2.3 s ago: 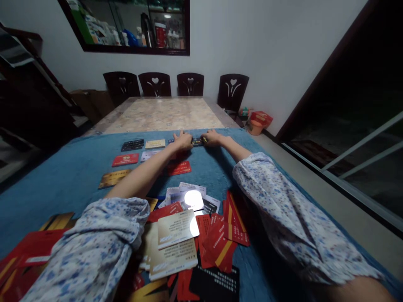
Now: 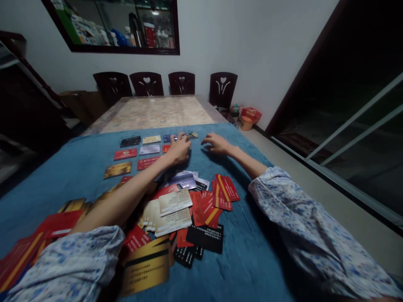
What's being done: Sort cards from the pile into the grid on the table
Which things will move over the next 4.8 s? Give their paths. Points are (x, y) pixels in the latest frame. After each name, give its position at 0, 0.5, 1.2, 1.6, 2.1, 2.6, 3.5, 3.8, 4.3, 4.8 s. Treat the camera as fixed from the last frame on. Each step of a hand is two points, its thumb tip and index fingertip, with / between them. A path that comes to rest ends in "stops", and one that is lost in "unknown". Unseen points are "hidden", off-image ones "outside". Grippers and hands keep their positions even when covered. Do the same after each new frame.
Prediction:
red card with gold stripe: (227, 187) (227, 187) (231, 194) (226, 189) (228, 191) (228, 190) (226, 183) stops
left hand: (185, 153)/(191, 147) (198, 170)/(207, 163) (212, 189)/(229, 182) (211, 189)/(218, 184) (209, 189)/(218, 184) (211, 188)/(214, 190) (209, 178)/(221, 171) (208, 177)/(218, 172) (208, 180)/(217, 173) (209, 183)/(217, 171)
right hand: (207, 147)/(201, 146) (217, 160)/(211, 160) (231, 179)/(227, 179) (228, 193)/(225, 185) (229, 198)/(223, 185) (233, 191)/(228, 189) (234, 179)/(226, 173) (234, 182)/(225, 172) (234, 184)/(223, 170) (232, 183)/(222, 167)

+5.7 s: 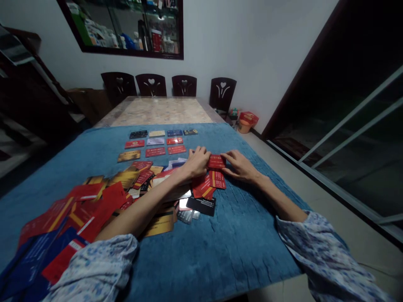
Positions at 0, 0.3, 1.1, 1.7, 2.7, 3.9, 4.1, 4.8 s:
red card with gold stripe: (217, 161) (212, 160) (188, 151) (178, 146) (177, 149) stops
left hand: (204, 167)/(209, 160) (201, 166)/(204, 160) (179, 157)/(181, 152) (170, 155)/(170, 152) (167, 156)/(170, 155) (168, 157)/(171, 156) (168, 160)/(172, 158) (169, 179)/(172, 177)
right hand: (222, 168)/(217, 156) (218, 167)/(214, 156) (194, 157)/(192, 149) (185, 152)/(183, 146) (184, 153)/(184, 151) (191, 156)/(186, 152) (191, 159)/(186, 157) (185, 183)/(181, 173)

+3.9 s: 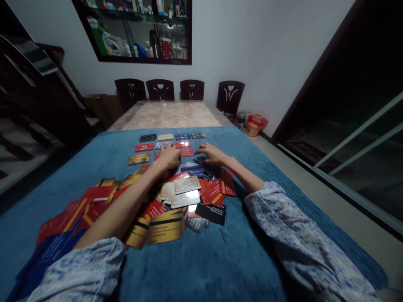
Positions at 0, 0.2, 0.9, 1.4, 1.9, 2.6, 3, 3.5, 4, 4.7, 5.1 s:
black card with cream back: (187, 185) (187, 185) (187, 185) (187, 184) (187, 183) (188, 174) (186, 172) (186, 170) (186, 170) (187, 167) (191, 164)
left hand: (176, 160)/(179, 160) (176, 163)/(180, 161) (178, 183)/(180, 181) (176, 196)/(175, 195) (177, 190)/(176, 191) (175, 175)/(177, 181) (173, 174)/(180, 174) (174, 173)/(182, 163) (172, 175)/(182, 164) (175, 173)/(182, 162) (180, 172)/(186, 159)
right hand: (199, 159)/(194, 156) (199, 163)/(194, 160) (194, 188)/(189, 177) (195, 193)/(189, 182) (195, 189)/(192, 183) (198, 176)/(191, 176) (197, 172)/(190, 170) (196, 172)/(188, 163) (196, 172)/(187, 163) (199, 171)/(188, 160) (199, 170)/(191, 156)

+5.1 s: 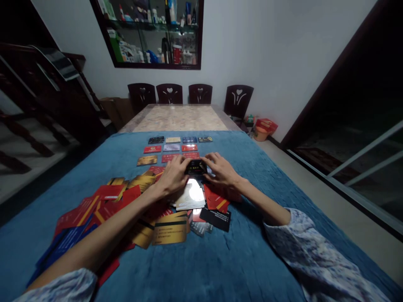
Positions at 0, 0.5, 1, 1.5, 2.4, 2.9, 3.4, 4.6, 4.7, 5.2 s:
black card with cream back: (196, 167) (203, 163) (207, 152) (209, 144) (206, 138) stops
left hand: (186, 174)/(192, 162) (192, 170)/(197, 161) (200, 159)/(202, 152) (201, 150)/(204, 145) (199, 143)/(202, 139) (200, 144)/(202, 141) unknown
right hand: (204, 173)/(197, 159) (209, 171)/(204, 158) (215, 159)/(210, 150) (215, 150)/(210, 141) (212, 143)/(209, 137) (212, 142)/(209, 140) (211, 142)/(207, 140) (213, 142)/(210, 138) (212, 142)/(210, 139) (213, 149)/(210, 150)

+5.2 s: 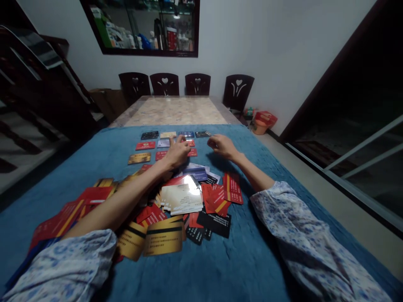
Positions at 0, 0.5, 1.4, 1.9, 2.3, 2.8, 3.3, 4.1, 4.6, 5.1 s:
glossy blue card: (195, 174) (195, 174) (198, 173) (199, 171) (201, 169) (201, 165) (202, 164) (201, 160) (203, 161) (199, 165)
left hand: (186, 153)/(190, 156) (184, 164)/(190, 169) (186, 173)/(193, 175) (188, 173)/(194, 176) (192, 170)/(196, 172) (193, 166)/(197, 166) (190, 164)/(195, 164) (189, 165)/(194, 165) (189, 162)/(194, 159) (189, 167)/(195, 162)
right hand: (212, 145)/(208, 146) (207, 160)/(202, 162) (204, 178)/(200, 173) (209, 171)/(204, 170) (209, 165)/(207, 167) (208, 160)/(206, 162) (211, 163)/(208, 162) (210, 158)/(209, 159) (206, 156)/(205, 155) (201, 161)/(198, 160)

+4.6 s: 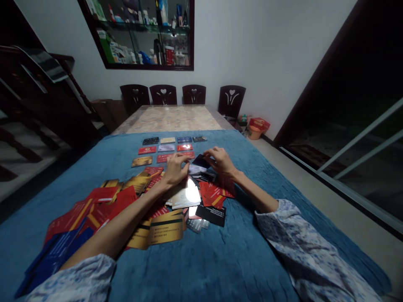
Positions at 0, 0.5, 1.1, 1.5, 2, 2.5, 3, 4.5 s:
glossy blue card: (200, 162) (197, 166) (195, 164) (195, 164) (195, 162) (195, 164) (193, 158) (186, 141)
left hand: (188, 163)/(193, 161) (188, 168)/(193, 163) (183, 167)/(190, 160) (183, 167)/(189, 159) (186, 168)/(189, 155) (187, 170)/(190, 160) (184, 164)/(188, 157) (180, 144)/(182, 141)
right hand: (203, 157)/(202, 157) (199, 162)/(196, 162) (203, 167)/(196, 159) (204, 169)/(195, 157) (202, 168)/(198, 154) (201, 170)/(197, 157) (200, 163)/(196, 153) (193, 145)/(190, 140)

